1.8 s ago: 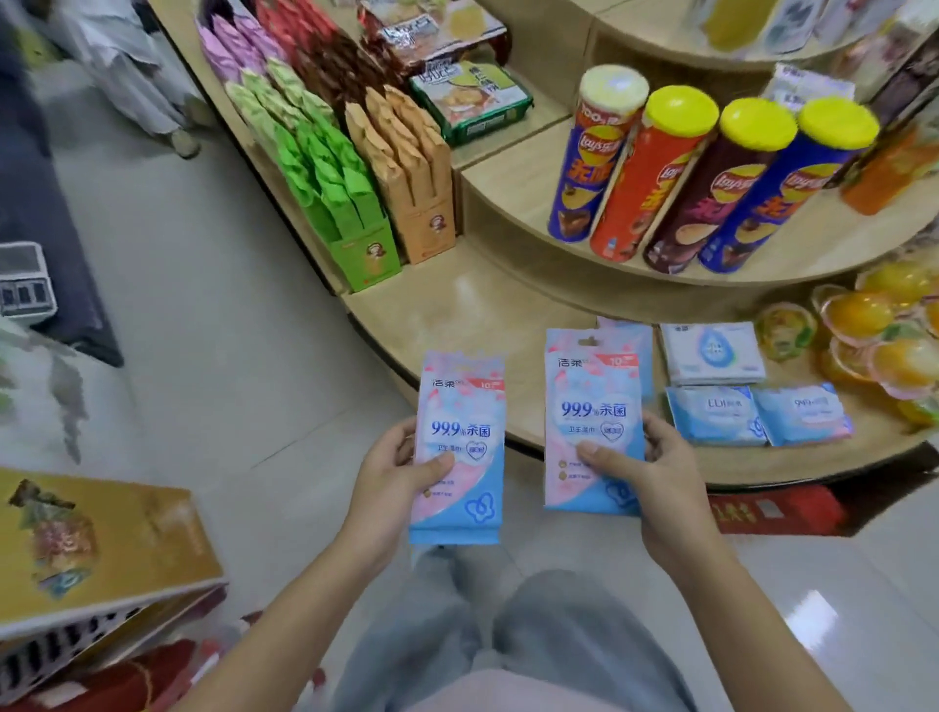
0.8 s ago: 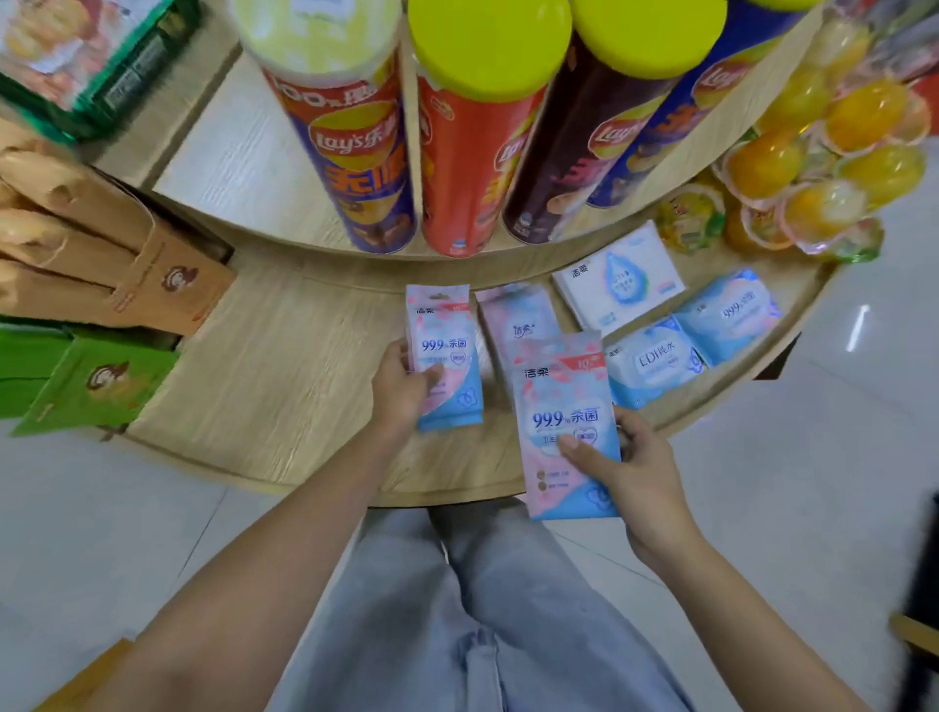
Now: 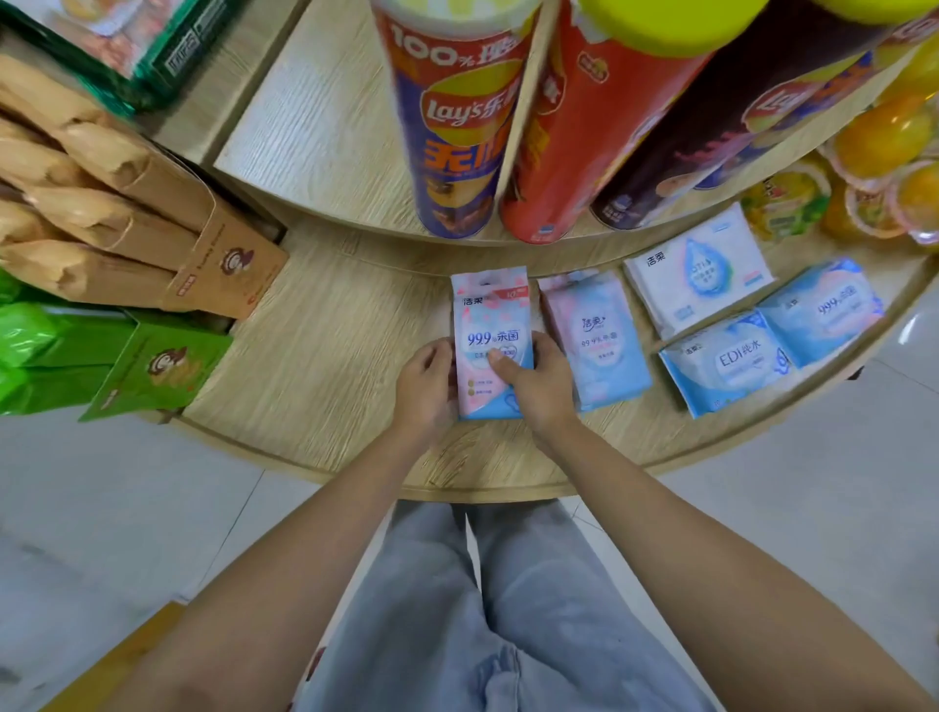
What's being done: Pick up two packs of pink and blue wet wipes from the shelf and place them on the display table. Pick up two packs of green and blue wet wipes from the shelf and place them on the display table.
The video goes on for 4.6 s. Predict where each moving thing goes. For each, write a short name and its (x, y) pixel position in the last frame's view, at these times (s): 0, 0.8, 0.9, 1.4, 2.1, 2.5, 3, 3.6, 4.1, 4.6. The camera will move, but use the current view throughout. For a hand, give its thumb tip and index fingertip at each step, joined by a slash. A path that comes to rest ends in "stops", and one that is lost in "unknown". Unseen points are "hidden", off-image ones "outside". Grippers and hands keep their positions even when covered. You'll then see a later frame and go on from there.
left hand: (447, 349)/(463, 354) (471, 362)/(466, 341) (457, 359)/(450, 340) (561, 523)/(589, 537) outside outside outside outside unknown
right hand: (493, 354)/(506, 347) (496, 360)/(522, 356) (512, 377)/(532, 370) (631, 638)/(629, 624) outside outside outside outside unknown

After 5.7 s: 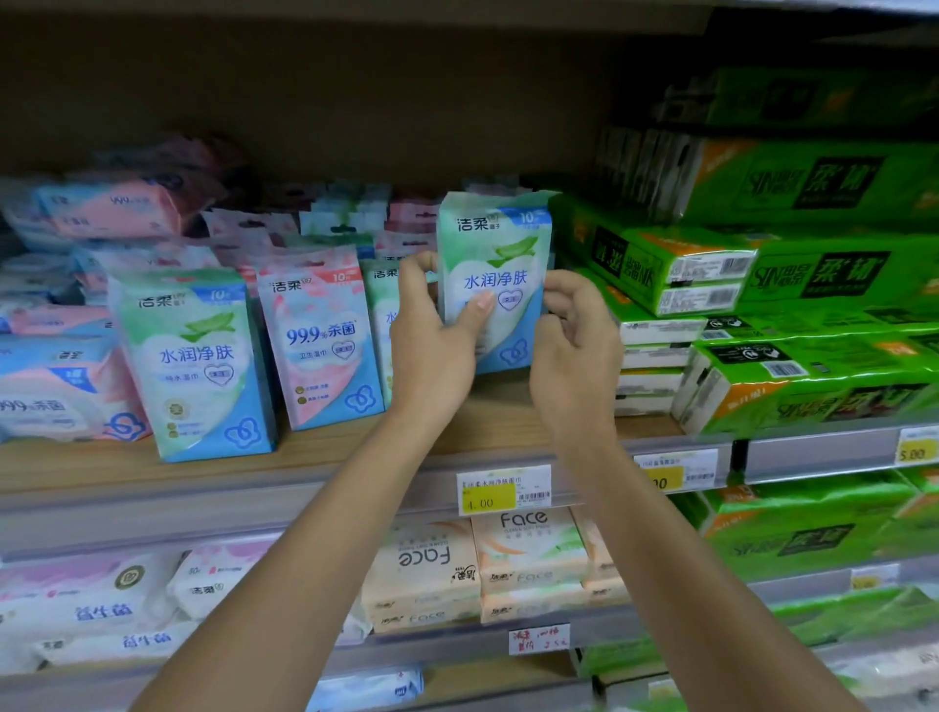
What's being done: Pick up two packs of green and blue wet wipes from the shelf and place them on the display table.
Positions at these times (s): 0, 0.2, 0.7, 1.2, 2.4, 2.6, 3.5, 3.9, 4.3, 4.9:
green and blue wet wipes pack: (494, 282) (434, 285) (407, 324) (402, 330) hidden hidden hidden hidden hidden hidden
left hand: (488, 292)/(452, 270) (430, 294)/(398, 275) (395, 326)/(365, 310) (388, 332)/(359, 313) unknown
right hand: (546, 321)/(538, 282) (527, 307)/(543, 263) (509, 335)/(545, 303) (509, 314)/(534, 300) unknown

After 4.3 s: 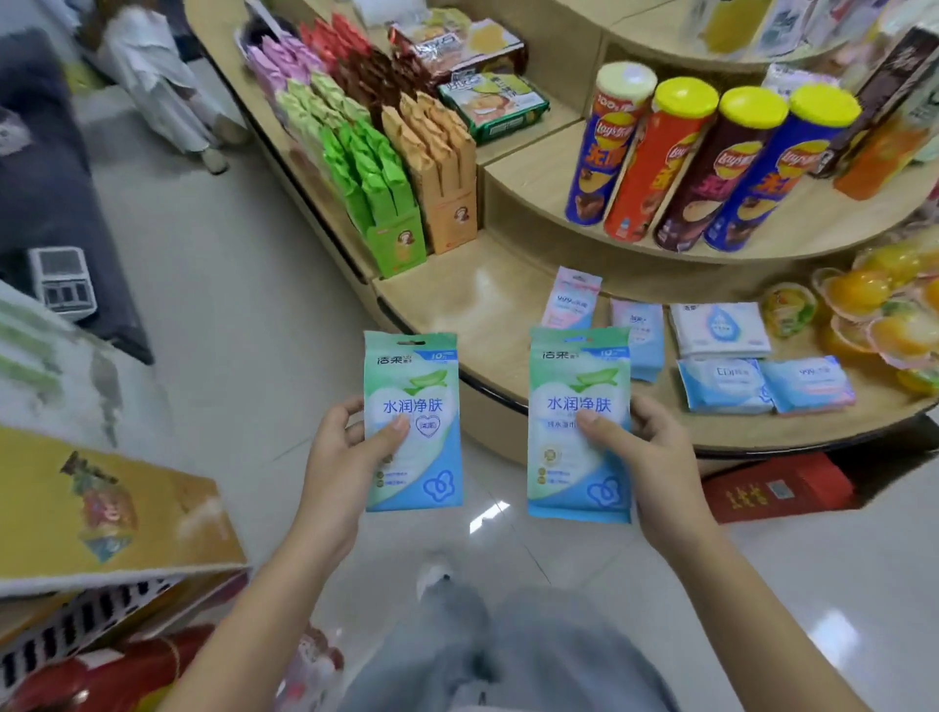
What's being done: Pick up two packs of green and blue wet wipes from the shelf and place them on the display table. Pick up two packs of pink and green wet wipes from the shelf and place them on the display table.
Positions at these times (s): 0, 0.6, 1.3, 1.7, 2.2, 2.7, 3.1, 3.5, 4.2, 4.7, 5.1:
green and blue wet wipes pack: (412, 421) (483, 287) (503, 284) hidden hidden hidden hidden hidden hidden hidden hidden
green and blue wet wipes pack: (580, 424) (568, 295) (525, 279) (510, 281) (509, 286) (508, 288) (508, 288) (508, 288) hidden hidden hidden
left hand: (404, 408)/(388, 393) (479, 280)/(469, 274) (504, 288)/(499, 283) (488, 273)/(497, 280) (490, 295)/(494, 282) (481, 278)/(484, 275) (489, 311)/(495, 308) (585, 474)/(594, 484) outside outside unknown
right hand: (580, 415)/(581, 399) (570, 287)/(575, 286) (524, 279)/(532, 277) (509, 279)/(518, 285) (513, 282)/(529, 293) (516, 291)/(532, 296) (560, 342)/(563, 340) (513, 604)/(522, 599) outside outside unknown

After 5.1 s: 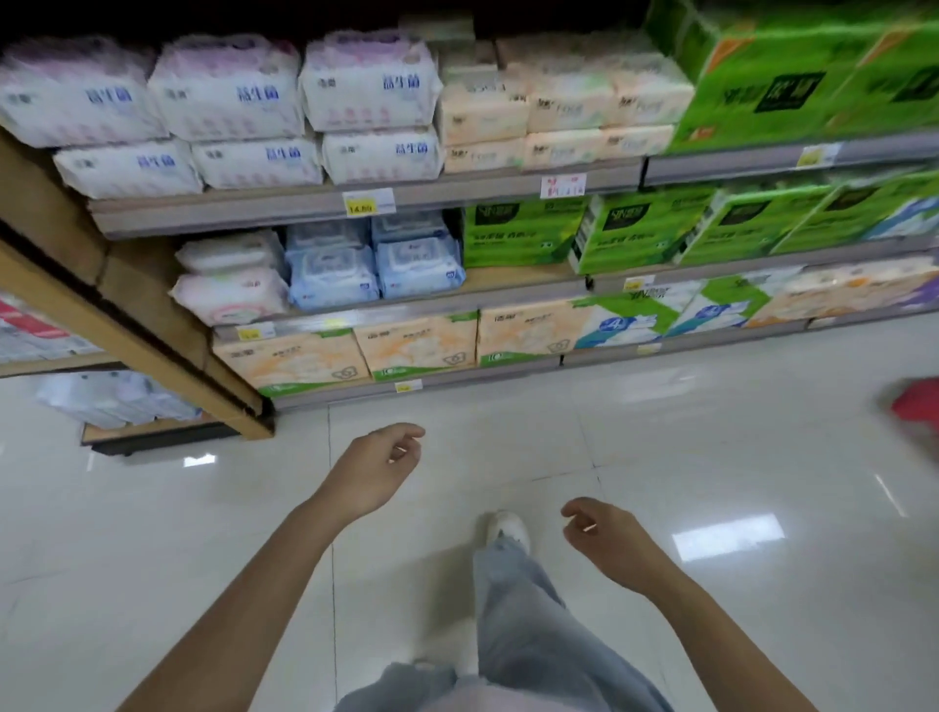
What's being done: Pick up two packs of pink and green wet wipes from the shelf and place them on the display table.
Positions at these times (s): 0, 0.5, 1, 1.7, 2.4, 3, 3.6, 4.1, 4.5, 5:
pink and blue wet wipes pack: hidden outside outside outside outside outside outside (241, 215) outside hidden
green and blue wet wipes pack: hidden outside outside outside outside outside outside (291, 110) (57, 657) outside
left hand: (419, 445)/(427, 432) (429, 196)/(439, 175) outside outside outside outside outside (268, 208)/(222, 216) outside unknown
right hand: (570, 525)/(563, 512) (540, 195)/(530, 187) outside outside outside outside outside (325, 125)/(285, 106) (132, 649)/(36, 673) outside

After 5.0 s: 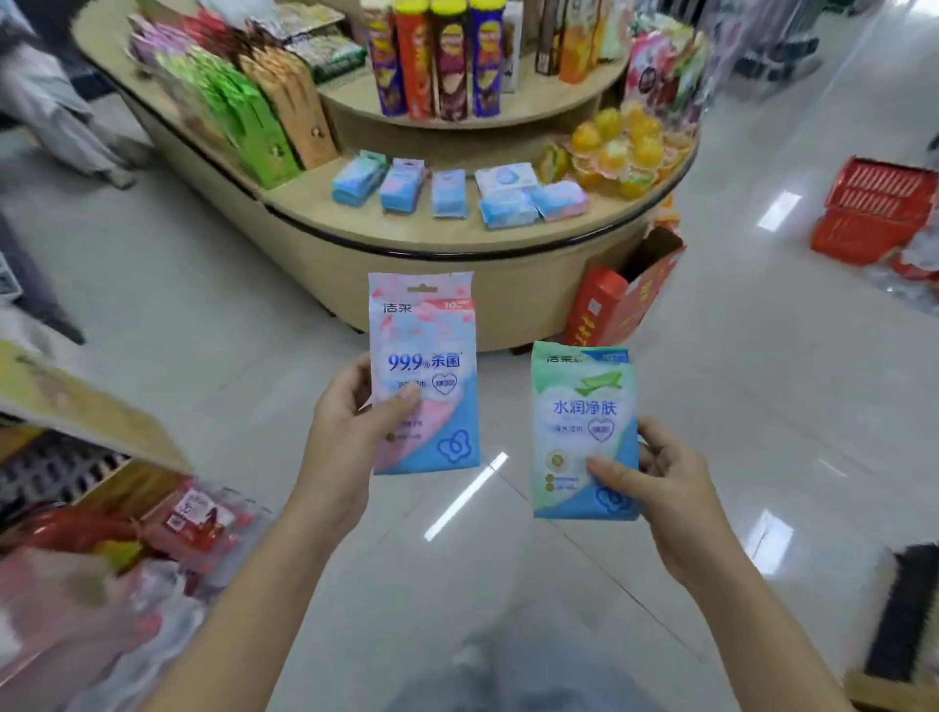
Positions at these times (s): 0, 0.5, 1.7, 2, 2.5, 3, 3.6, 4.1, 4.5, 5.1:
pink and blue wet wipes pack: (424, 373) (377, 211) (278, 108) (281, 108) (280, 105) (332, 107) (400, 152) (396, 152) (394, 145) hidden
green and blue wet wipes pack: (584, 432) (475, 204) (349, 139) (353, 157) (360, 171) (358, 173) (357, 174) (357, 174) (357, 174) hidden
left hand: (415, 390)/(412, 364) (371, 225)/(365, 212) (278, 124)/(277, 124) (280, 123)/(282, 125) (280, 121)/(282, 123) (333, 125)/(333, 124) (398, 174)/(396, 167) (385, 167)/(390, 166) (382, 190)/(388, 189) (483, 334)/(488, 343)
right hand: (592, 470)/(593, 426) (474, 211)/(476, 192) (345, 147)/(356, 139) (346, 161)/(359, 155) (350, 172)/(375, 175) (358, 134)/(353, 139) (403, 174)/(410, 177) (415, 176)/(424, 181) (426, 215)/(430, 218) (357, 432)/(364, 429)

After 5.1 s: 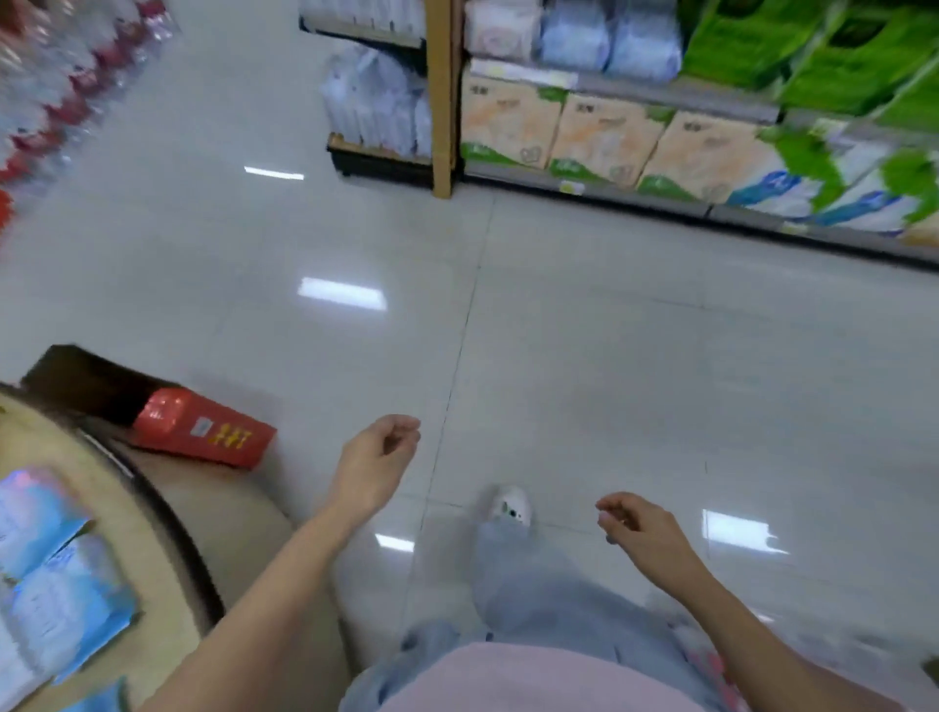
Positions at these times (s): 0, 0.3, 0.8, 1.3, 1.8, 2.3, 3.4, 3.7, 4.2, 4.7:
left hand: (419, 432)/(427, 421) (508, 323)/(517, 314) (554, 130)/(564, 125) outside outside outside outside outside outside outside
right hand: (605, 509)/(598, 504) (637, 320)/(628, 315) (675, 148)/(670, 139) (774, 36)/(775, 19) outside outside outside outside outside outside

